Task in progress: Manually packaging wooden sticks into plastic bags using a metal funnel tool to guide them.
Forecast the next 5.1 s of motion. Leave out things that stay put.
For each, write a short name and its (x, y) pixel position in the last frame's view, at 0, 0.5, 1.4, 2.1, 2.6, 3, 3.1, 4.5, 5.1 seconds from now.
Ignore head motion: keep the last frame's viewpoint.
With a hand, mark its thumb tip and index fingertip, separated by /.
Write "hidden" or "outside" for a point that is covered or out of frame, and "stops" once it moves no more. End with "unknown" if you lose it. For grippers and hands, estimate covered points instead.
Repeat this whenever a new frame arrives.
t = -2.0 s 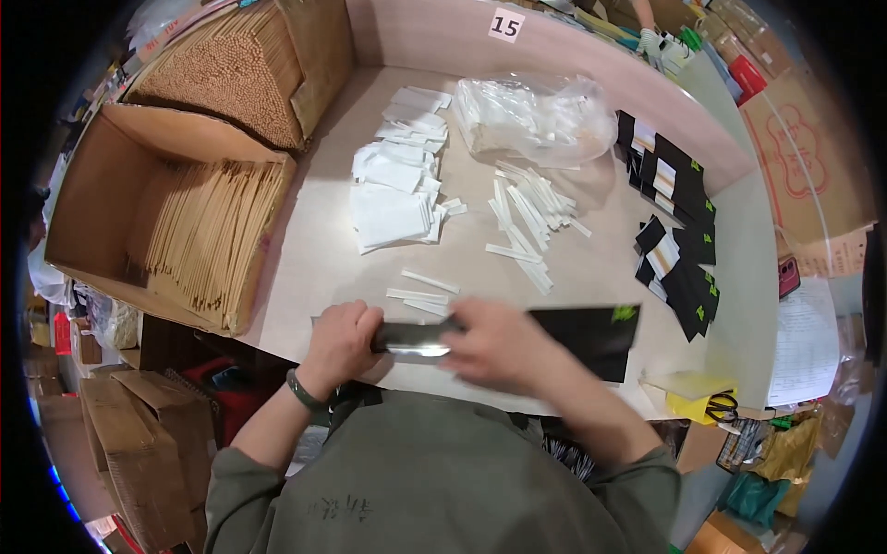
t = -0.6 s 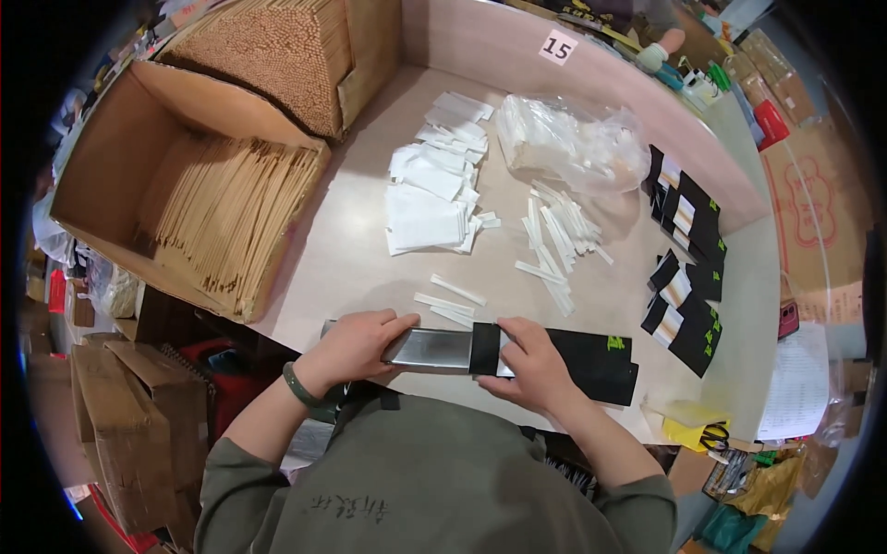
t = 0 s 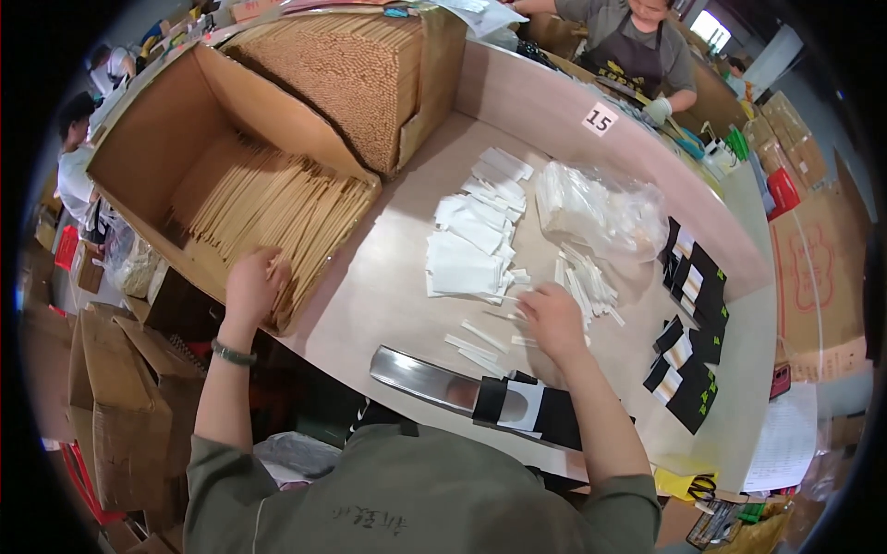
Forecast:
black packaging sleeve: hidden hidden hidden hidden hidden hidden hidden (573, 415) (550, 403)
pair of wooden chopsticks: hidden hidden (446, 353) (404, 294) (423, 303) (412, 375) (453, 392) hidden hidden
white folded napkin: hidden (431, 370) (430, 372) (448, 308) stops
white folded napkin: hidden hidden hidden (435, 333) (435, 378) (440, 384) hidden hidden hidden
left hand: (286, 265)/(280, 254) (280, 257)/(278, 252) (397, 366)/(394, 358) (391, 303)/(386, 298) (369, 335)/(377, 330) (375, 361)/(373, 360) (440, 384)/(438, 378) (426, 402)/(428, 365) (410, 364)/(421, 319)
right hand: (520, 309)/(523, 302) (468, 369)/(473, 370) (483, 386)/(481, 388) (447, 357)/(451, 357) (456, 393)/(468, 383) (478, 421)/(496, 409) (471, 419)/(489, 405) (493, 396)/(513, 403) (526, 356)/(529, 348)

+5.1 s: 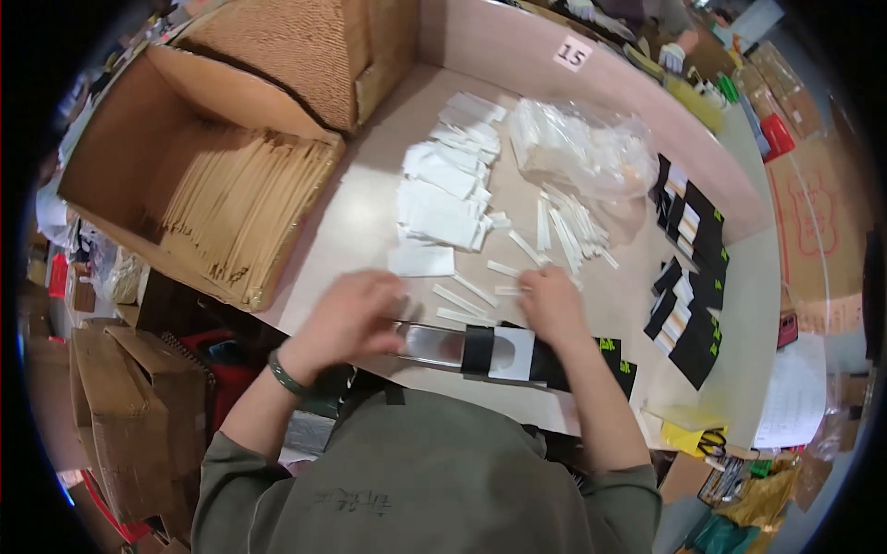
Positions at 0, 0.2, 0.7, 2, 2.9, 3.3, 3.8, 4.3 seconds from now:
metal funnel tool: (432, 346) (408, 344) (408, 344) (437, 337) (424, 356) (404, 342) stops
black packaging sleeve: (543, 360) (543, 360) (543, 360) (592, 339) hidden hidden hidden hidden
black packaging sleeve: hidden hidden hidden (607, 379) (561, 360) (540, 364) (540, 364) (549, 368)
white folded napkin: (421, 260) (421, 260) (397, 309) hidden hidden hidden hidden hidden
white wrapped toothpick: (510, 291) (483, 267) hidden hidden hidden hidden hidden hidden
white wrapped toothpick: hidden hidden (512, 272) (512, 272) (512, 272) (484, 258) hidden hidden
left hand: (388, 326)/(393, 277) (263, 244)/(255, 225) (260, 246)/(255, 245) (410, 348)/(414, 309) (404, 377)/(422, 328) (263, 242)/(251, 224) (242, 238)/(241, 237) (336, 333)/(336, 330)
right hand: (515, 307)/(517, 299) (493, 281)/(500, 276) (428, 323)/(433, 322) (508, 349)/(515, 341) (469, 352)/(478, 356) (497, 275)/(503, 270) (440, 345)/(444, 341) (464, 381)/(480, 367)

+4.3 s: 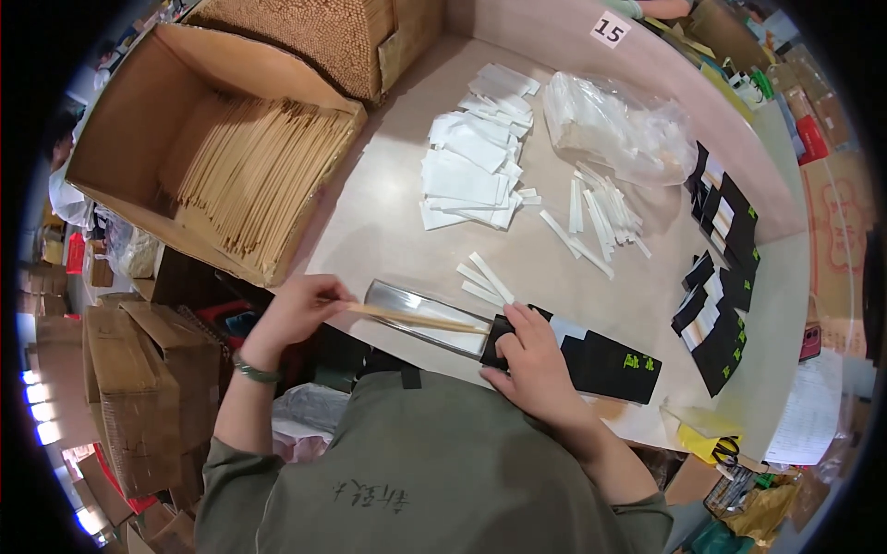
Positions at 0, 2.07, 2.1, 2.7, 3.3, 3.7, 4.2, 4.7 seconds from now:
metal funnel tool: (435, 319) (435, 319) (435, 319) (435, 319) (435, 319) (435, 319) (490, 322) (469, 316)
white folded napkin: hidden hidden hidden (436, 316) (452, 324) hidden hidden hidden
white wrapped toothpick: (560, 234) (550, 212) (543, 204) (440, 310) hidden hidden hidden hidden
left hand: (355, 307)/(354, 304) (294, 225)/(285, 206) (282, 220)/(274, 204) (263, 209)/(261, 208) (400, 315)/(402, 307) (484, 346)/(486, 302) (461, 372)/(456, 341) (433, 338)/(437, 297)
right hand: (485, 364)/(504, 351) (551, 232)/(552, 227) (544, 222)/(546, 218) (469, 316)/(474, 318) (485, 364)/(501, 348) (488, 351)/(496, 326) (590, 339)/(607, 325) (516, 332)/(533, 341)

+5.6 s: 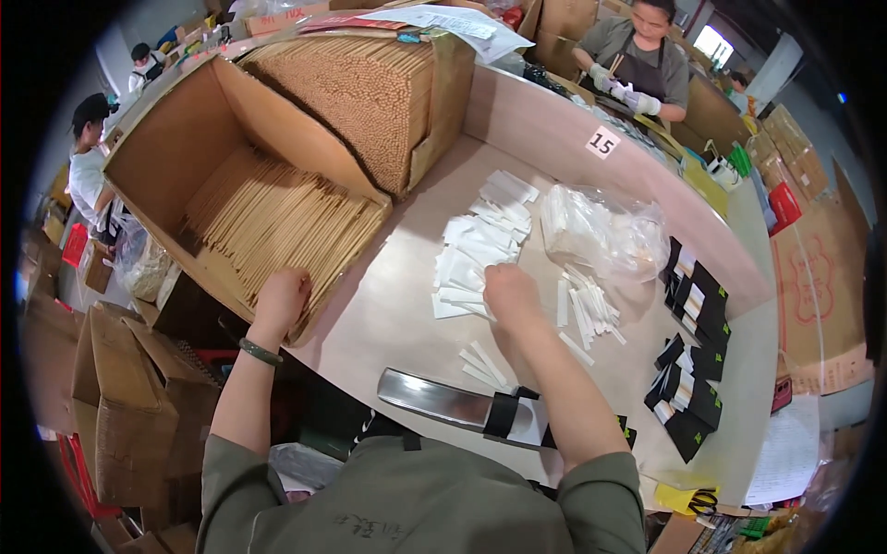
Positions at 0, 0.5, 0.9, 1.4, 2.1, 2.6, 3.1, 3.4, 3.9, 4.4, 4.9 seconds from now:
metal funnel tool: (452, 403) (452, 403) (452, 403) (498, 387) (482, 380) (476, 396) (445, 386) (445, 386) (445, 386) (445, 386) (444, 375)
black packaging sleeve: (549, 427) (549, 427) (558, 429) (573, 428) hidden hidden hidden hidden hidden hidden hidden
black packaging sleeve: hidden hidden hidden hidden (577, 426) (550, 425) (550, 425) (550, 425) (550, 425) (547, 431) (569, 425)
pair of wooden chopsticks: hidden (340, 280) (466, 402) hidden hidden hidden hidden hidden hidden hidden hidden
pair of wooden chopsticks: hidden hidden hidden hidden hidden hidden hidden hidden (424, 362) (449, 375) hidden
white folded napkin: hidden hidden hidden hidden hidden hidden hidden (452, 339) (445, 389) hidden hidden
white wrapped toothpick: (480, 277) (436, 391) hidden hidden hidden hidden hidden hidden hidden hidden hidden
white wrapped toothpick: (575, 348) (575, 348) (575, 348) (575, 348) (575, 348) (562, 332) (488, 254) hidden hidden hidden hidden
left hand: (305, 284)/(301, 282) (323, 308)/(327, 307) (442, 400)/(446, 391) (461, 410)/(470, 369) (435, 411)/(434, 379) (425, 409)/(450, 363) (304, 287)/(298, 284) (301, 275)/(298, 274) (368, 359)/(374, 356) (434, 375)/(430, 362) (452, 416)/(465, 372)
right hand: (488, 284)/(489, 281) (447, 402)/(457, 398) (477, 431)/(490, 415) (491, 429)/(494, 404) (505, 408)/(524, 415) (544, 361)/(549, 359) (489, 265)/(491, 261) (478, 355)/(482, 351) (468, 409)/(479, 400) (474, 426)/(489, 407) (488, 424)/(482, 398)

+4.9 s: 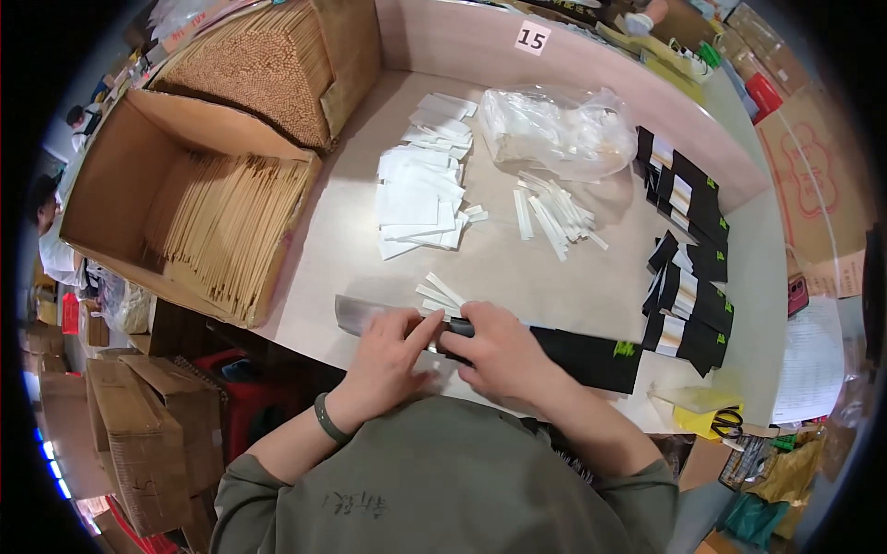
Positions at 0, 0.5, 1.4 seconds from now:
metal funnel tool: (381, 319) (522, 360) (416, 342)
black packaging sleeve: (566, 350) (563, 355) (539, 354)
left hand: (425, 362)/(427, 312) (455, 399)/(464, 373) (387, 350)/(393, 293)
right hand: (466, 365)/(452, 337) (516, 370)/(520, 338) (510, 234)/(520, 238)

